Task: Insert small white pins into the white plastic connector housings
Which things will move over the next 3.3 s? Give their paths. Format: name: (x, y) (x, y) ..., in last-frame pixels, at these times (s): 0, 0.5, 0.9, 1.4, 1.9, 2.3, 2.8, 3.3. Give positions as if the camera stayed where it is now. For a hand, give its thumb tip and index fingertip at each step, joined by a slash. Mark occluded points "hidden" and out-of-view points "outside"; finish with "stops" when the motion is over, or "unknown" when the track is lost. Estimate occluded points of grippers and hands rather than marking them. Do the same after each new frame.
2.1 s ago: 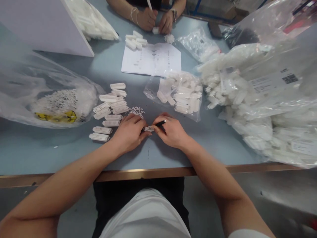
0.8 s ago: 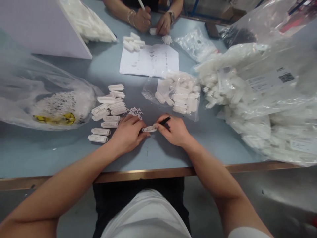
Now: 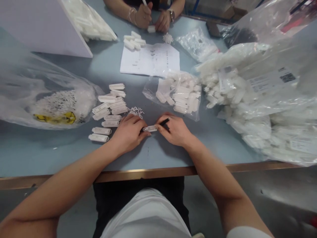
white plastic connector housing: (150, 129) (150, 129) (147, 121) (95, 94) (104, 89) (104, 89) (104, 89) hidden
black pen-like tool: (163, 122) (176, 111) (173, 112) (173, 112) (172, 109) (159, 111) stops
left hand: (149, 132)/(145, 129) (149, 131)/(145, 128) (145, 124)/(139, 121) (102, 98)/(92, 90) (142, 101)/(149, 97) (151, 91)/(154, 90) (158, 101)/(158, 98) (142, 87)/(140, 77)
right hand: (156, 125)/(156, 127) (165, 112)/(166, 115) (162, 113)/(164, 116) (162, 113)/(164, 116) (175, 110)/(169, 100) (169, 111)/(164, 105) stops

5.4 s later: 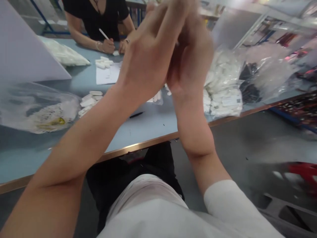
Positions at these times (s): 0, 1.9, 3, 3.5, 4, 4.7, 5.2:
white plastic connector housing: hidden (164, 69) (121, 110) (121, 110) (104, 100) (109, 103) (120, 111)
left hand: (192, 35)/outside (146, 116)/(151, 112) (120, 113)/(120, 108) (118, 112)/(118, 109) (105, 102)/(101, 101) (110, 105)/(106, 103) (119, 112)/(118, 109)
right hand: (171, 2)/(164, 4) (153, 66)/(158, 62) (123, 110)/(121, 105) (123, 112)/(122, 107) (123, 111)/(121, 112) (122, 112)/(121, 115) (126, 106)/(124, 107)

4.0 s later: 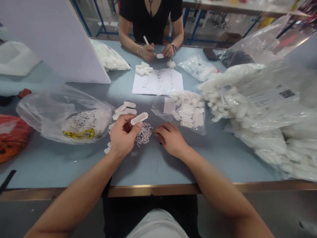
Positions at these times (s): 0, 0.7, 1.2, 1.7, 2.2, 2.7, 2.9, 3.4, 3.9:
white plastic connector housing: (139, 118) (143, 122) (154, 134) (157, 138) (157, 140) (161, 143) (162, 144) (164, 153) (156, 135)
left hand: (141, 122)/(135, 118) (144, 125)/(140, 120) (153, 135)/(151, 129) (155, 141)/(155, 135) (153, 142)/(157, 136) (155, 143)/(160, 141) (156, 146)/(159, 143) (159, 155)/(162, 150) (153, 138)/(152, 133)
right hand: (156, 132)/(153, 132) (154, 133)/(152, 134) (164, 133)/(162, 134) (159, 138)/(158, 139) (157, 140)/(159, 143) (158, 146)/(158, 136) (160, 134)/(157, 130) (159, 128)/(157, 130) (167, 128)/(166, 126)

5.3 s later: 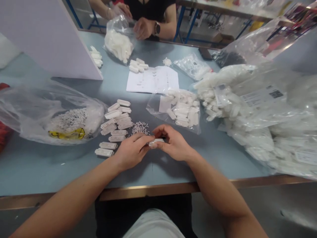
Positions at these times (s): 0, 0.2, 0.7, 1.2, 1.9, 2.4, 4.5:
white plastic connector housing: (156, 142) (149, 132) (143, 127) (148, 132) (150, 136) (152, 138) (141, 125)
left hand: (148, 142)/(153, 140) (145, 135)/(145, 130) (142, 130)/(139, 124) (147, 135)/(144, 130) (149, 139)/(149, 135) (146, 140)/(151, 137) (142, 129)/(137, 124)
right hand: (152, 144)/(153, 133) (152, 136)/(154, 126) (150, 133)/(152, 134) (162, 129)/(159, 129) (157, 136)/(151, 137) (155, 138)/(152, 134) (149, 133)/(148, 133)

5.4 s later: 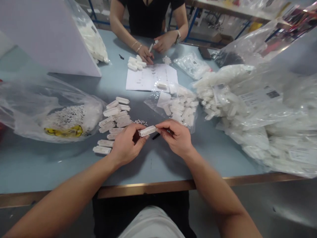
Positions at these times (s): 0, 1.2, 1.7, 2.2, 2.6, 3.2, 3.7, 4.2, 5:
white plastic connector housing: (148, 131) (150, 136) (141, 124) (143, 126) (146, 130) (147, 132) (149, 135) (139, 123) (144, 127)
left hand: (146, 135)/(144, 130) (144, 137)/(149, 133) (140, 127)/(137, 122) (142, 130)/(139, 124) (145, 133)/(143, 128) (146, 134)/(145, 130) (144, 137)/(149, 134) (138, 126)/(135, 120) (142, 130)/(140, 125)
right hand: (159, 128)/(155, 129) (152, 135)/(153, 130) (147, 131)/(148, 132) (156, 127)/(152, 127) (157, 128)/(154, 129) (155, 130)/(151, 132) (152, 135)/(150, 127) (148, 130)/(148, 131) (160, 124)/(156, 123)

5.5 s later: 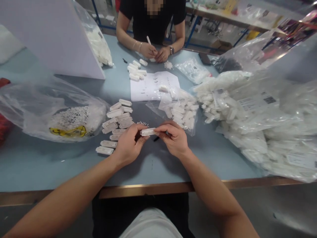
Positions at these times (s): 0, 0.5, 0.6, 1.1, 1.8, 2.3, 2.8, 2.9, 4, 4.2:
white plastic connector housing: (148, 132) (150, 134) (150, 134) (142, 124) (144, 127) (148, 131) (148, 133) (149, 133) (143, 126) (138, 121)
left hand: (147, 134)/(146, 130) (147, 136)/(149, 133) (147, 136)/(148, 132) (140, 127)/(137, 121) (143, 130)/(140, 124) (146, 133)/(145, 128) (145, 135)/(147, 131) (145, 136)/(147, 131) (141, 129)/(139, 123) (138, 125)/(133, 119)
right hand: (157, 130)/(154, 131) (153, 134)/(152, 130) (153, 134)/(153, 129) (149, 131)/(148, 132) (161, 128)/(159, 126) (160, 130)/(154, 129) (158, 131)/(153, 132) (157, 131)/(153, 132) (156, 127)/(156, 122) (154, 126)/(151, 126)

